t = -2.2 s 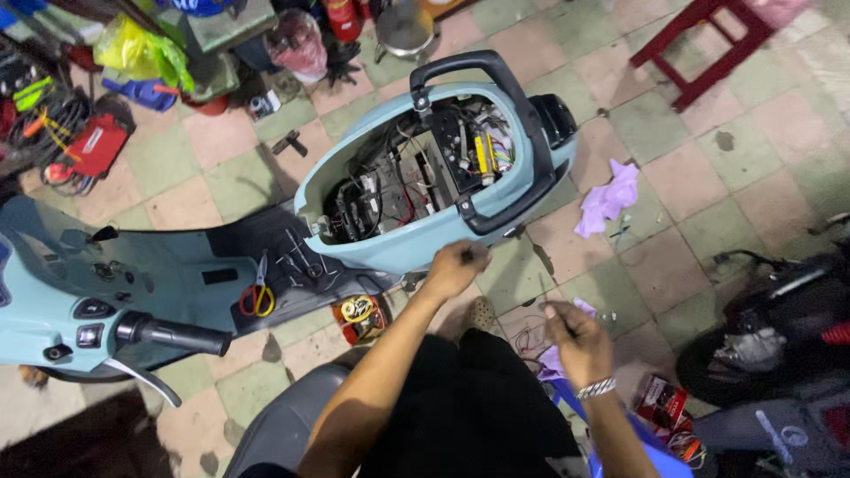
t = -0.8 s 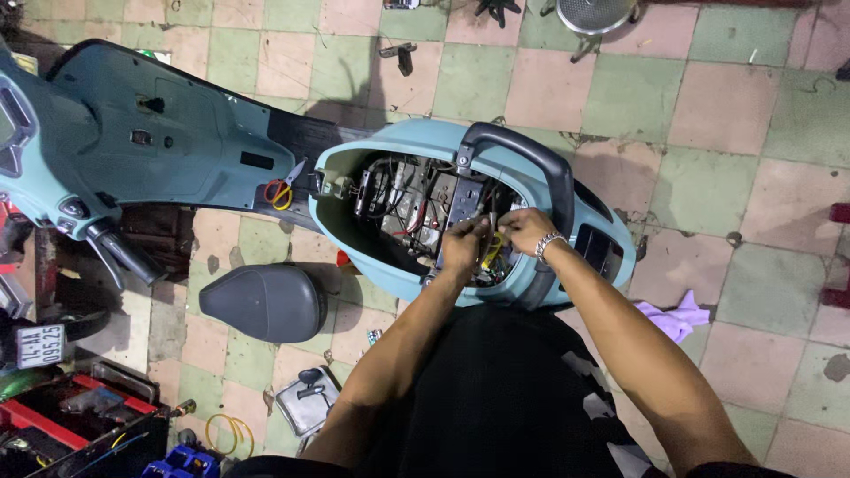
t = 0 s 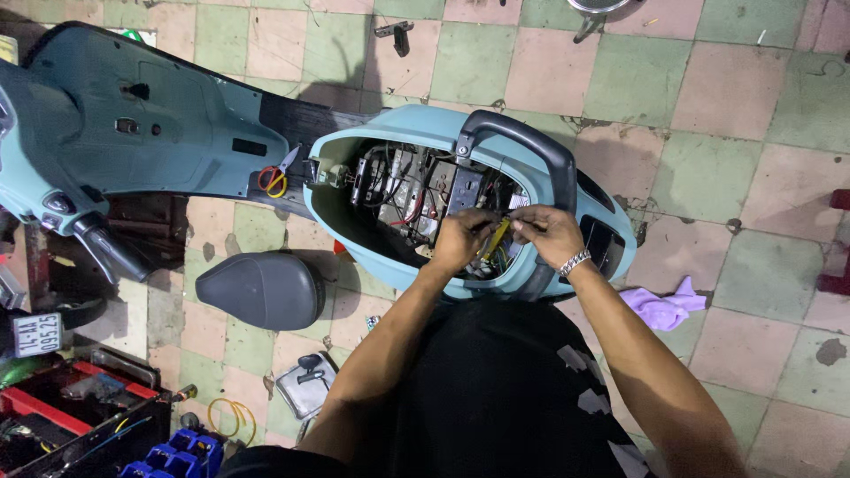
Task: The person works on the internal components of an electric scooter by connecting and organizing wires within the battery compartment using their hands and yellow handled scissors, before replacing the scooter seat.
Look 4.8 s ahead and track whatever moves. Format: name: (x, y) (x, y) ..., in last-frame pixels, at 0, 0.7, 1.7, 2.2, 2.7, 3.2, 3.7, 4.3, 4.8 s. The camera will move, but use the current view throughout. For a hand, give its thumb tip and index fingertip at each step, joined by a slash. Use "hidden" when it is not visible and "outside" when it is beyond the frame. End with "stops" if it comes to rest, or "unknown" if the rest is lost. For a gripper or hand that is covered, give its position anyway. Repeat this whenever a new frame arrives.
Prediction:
yellow module with wire bundle: (494, 239) (493, 245) (494, 260) (498, 255) (504, 229) (508, 225) (511, 226) (510, 225) (486, 248)
left hand: (494, 227)/(496, 216) (499, 232)/(502, 222) (496, 239)/(498, 232) (484, 227)/(485, 224) (482, 234)/(480, 231) (484, 260)/(480, 254) (496, 250)/(483, 246) (492, 255)/(487, 262) (394, 235)/(396, 251)
right hand: (516, 224)/(512, 215) (513, 230)/(510, 221) (508, 231)/(511, 229) (500, 230)/(491, 240) (493, 237)/(490, 237) (498, 229)/(498, 232) (502, 238)/(491, 235) (501, 226)/(498, 220) (434, 252)/(429, 255)

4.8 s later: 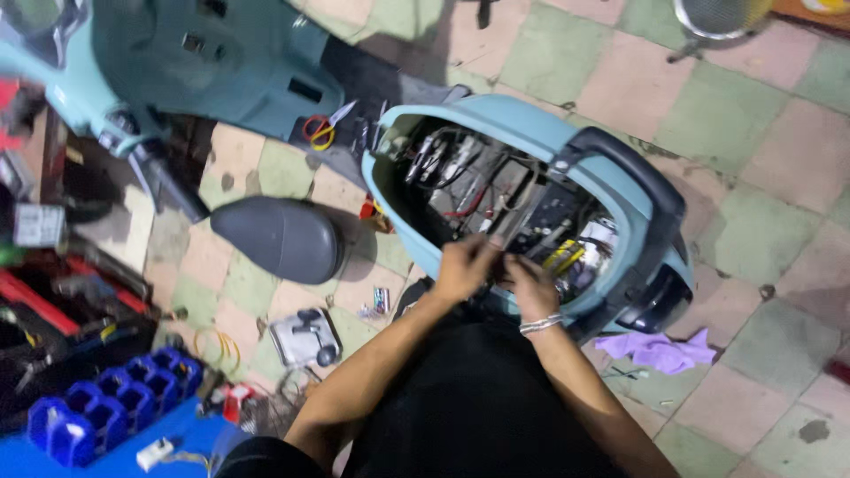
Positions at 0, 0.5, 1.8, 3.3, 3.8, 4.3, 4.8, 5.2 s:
scissors with yellow and red handles: (323, 129) (323, 129) (565, 328) (534, 312) (423, 289) (441, 265) (451, 263) (450, 263)
left hand: (497, 240)/(489, 255) (355, 155)/(348, 158) (529, 275)/(533, 258) (450, 316)/(445, 289) (423, 272)/(441, 270) (451, 252)/(457, 253) (472, 245)/(478, 250) (473, 243)/(477, 246)
right hand: (515, 257)/(508, 258) (348, 185)/(352, 184) (537, 329)/(548, 311) (540, 323)/(560, 316) (541, 288)/(545, 278) (580, 265)/(604, 254) (558, 265)/(576, 245) (570, 268)/(581, 241)

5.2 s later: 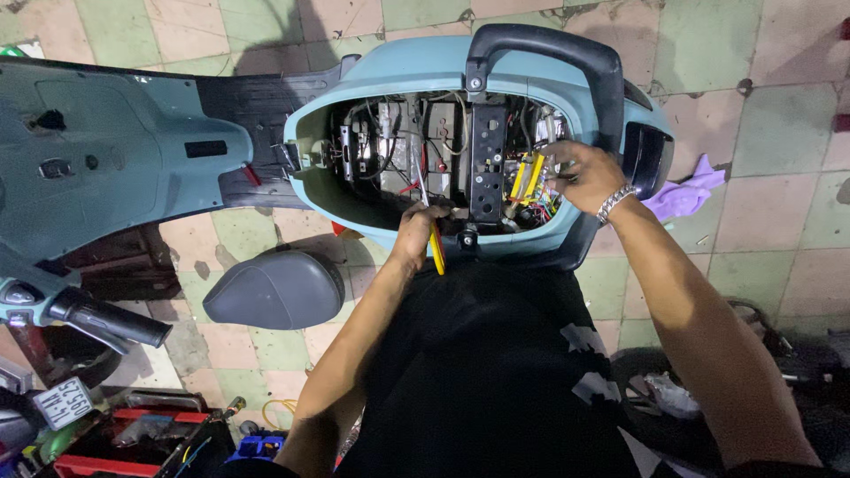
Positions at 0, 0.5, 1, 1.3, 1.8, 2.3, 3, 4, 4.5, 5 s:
scissors with yellow and red handles: (433, 231) (433, 228) (432, 228) (432, 229) (433, 229) (430, 228) (433, 230) (432, 237) (406, 281) (295, 287)
yellow module with wire bundle: (527, 177) (518, 184) (519, 189) (523, 191) (526, 185) (522, 189) (525, 184) (520, 194) stops
left hand: (442, 210)/(447, 211) (444, 207)/(449, 208) (443, 208)/(448, 209) (445, 209)/(450, 212) (445, 209)/(451, 211) (445, 208)/(451, 211) (443, 208)/(451, 208) (443, 212)/(450, 219) (411, 249)/(416, 256) (290, 275)/(309, 273)
right hand: (548, 185)/(545, 153) (519, 181)/(528, 147) (517, 188)/(536, 147) (534, 168)/(549, 122) (537, 195)/(547, 146) (535, 222)/(527, 151) (518, 211)/(518, 194) (515, 250)/(520, 223) (481, 254)/(483, 210) (338, 280)/(330, 250)

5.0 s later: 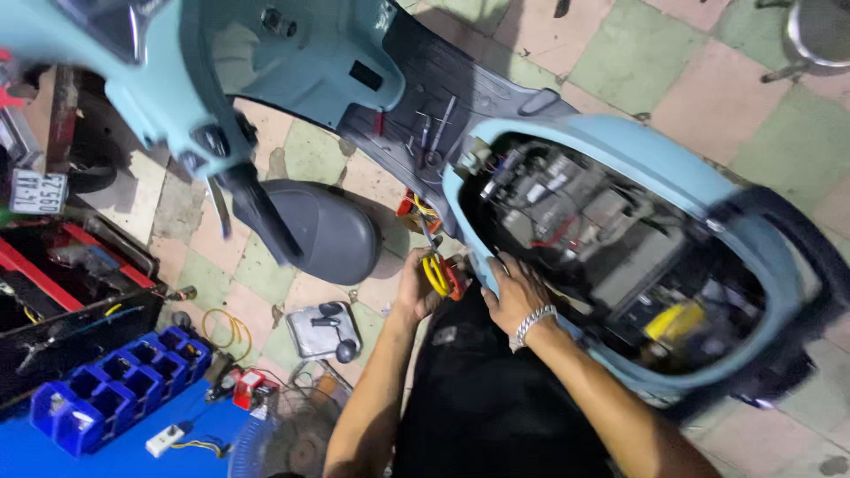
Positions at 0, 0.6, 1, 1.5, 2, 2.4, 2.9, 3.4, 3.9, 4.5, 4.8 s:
scissors with yellow and red handles: (438, 267) (406, 143) (415, 150) stops
dark gray scooter seat: (319, 231) (319, 231) (319, 231) (319, 231) (319, 231) (319, 231) (319, 231) (319, 231) (319, 231) (339, 236) (315, 234)
left hand: (429, 248)/(445, 257) (424, 162)/(402, 155) (450, 172)/(440, 151) (456, 188)/(463, 189) (489, 225)/(488, 212) (532, 241)/(524, 230) (501, 305)/(500, 294) (394, 342)/(396, 339) (386, 282)/(385, 277) (346, 276)/(317, 273) (302, 260)/(271, 254)
right hand: (486, 290)/(493, 257) (465, 239)/(481, 223) (468, 240)/(484, 223) (453, 237)/(474, 219) (521, 313)/(536, 282) (534, 317)/(547, 294) (505, 341)/(509, 302) (426, 355)/(426, 339) (421, 241)/(415, 247) (396, 246)/(388, 254) (382, 245)/(391, 244)

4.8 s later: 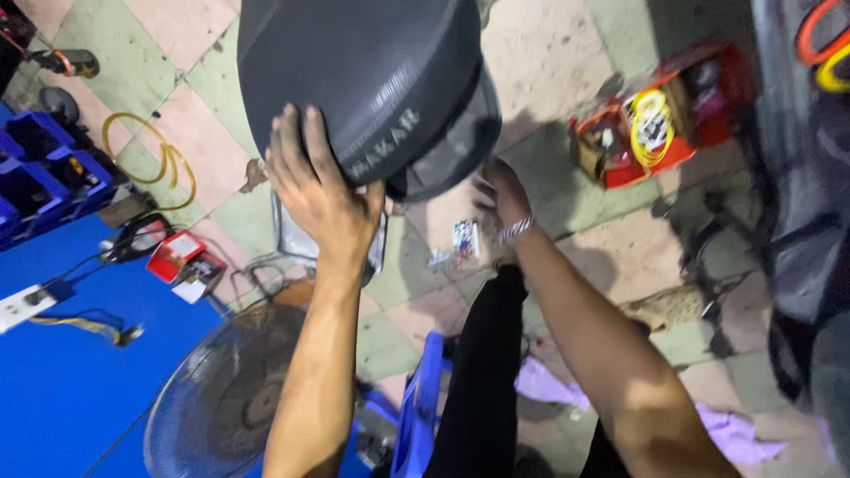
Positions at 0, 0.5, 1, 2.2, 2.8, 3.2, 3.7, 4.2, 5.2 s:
dark gray scooter seat: (361, 73) (403, 136) outside hidden hidden hidden hidden hidden hidden
black plastic storage bucket: (452, 146) (530, 234) outside hidden hidden hidden hidden outside hidden
left hand: (377, 153)/(312, 110) (385, 264)/(307, 177) unknown
right hand: (499, 161)/(500, 160) (666, 249)/(618, 254) outside unknown

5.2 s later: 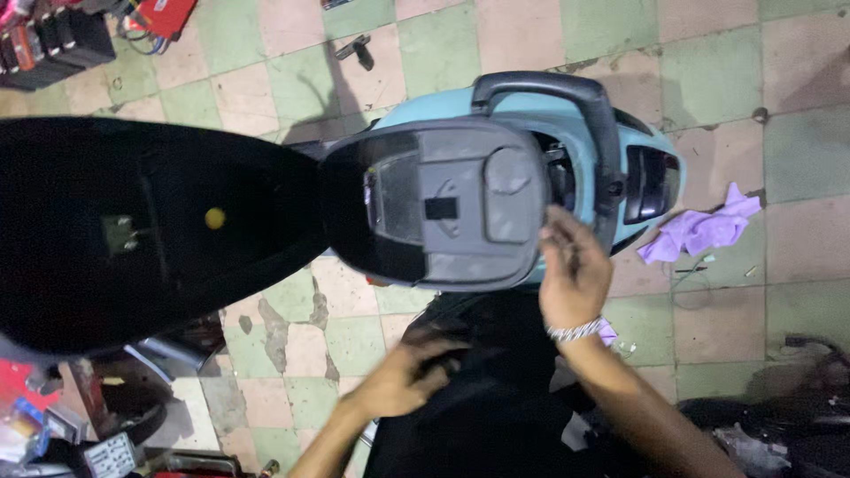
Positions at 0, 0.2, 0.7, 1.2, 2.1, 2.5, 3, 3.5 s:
black plastic storage bucket: (436, 203) (417, 215) (413, 206) (396, 202) (368, 220) stops
left hand: (442, 378)/(456, 350) (480, 310)/(476, 290) (476, 214)/(477, 223) (451, 193)/(461, 193) (453, 199)/(454, 196) (457, 196)/(463, 190) (464, 195)/(476, 192) (476, 196)/(488, 195)
right hand: (549, 235)/(552, 217) (506, 275)/(509, 242) (500, 289)/(487, 239) (476, 294)/(462, 241) (501, 187)/(489, 192) (499, 171)/(480, 183) (512, 190)/(495, 187) (504, 207)/(503, 199)

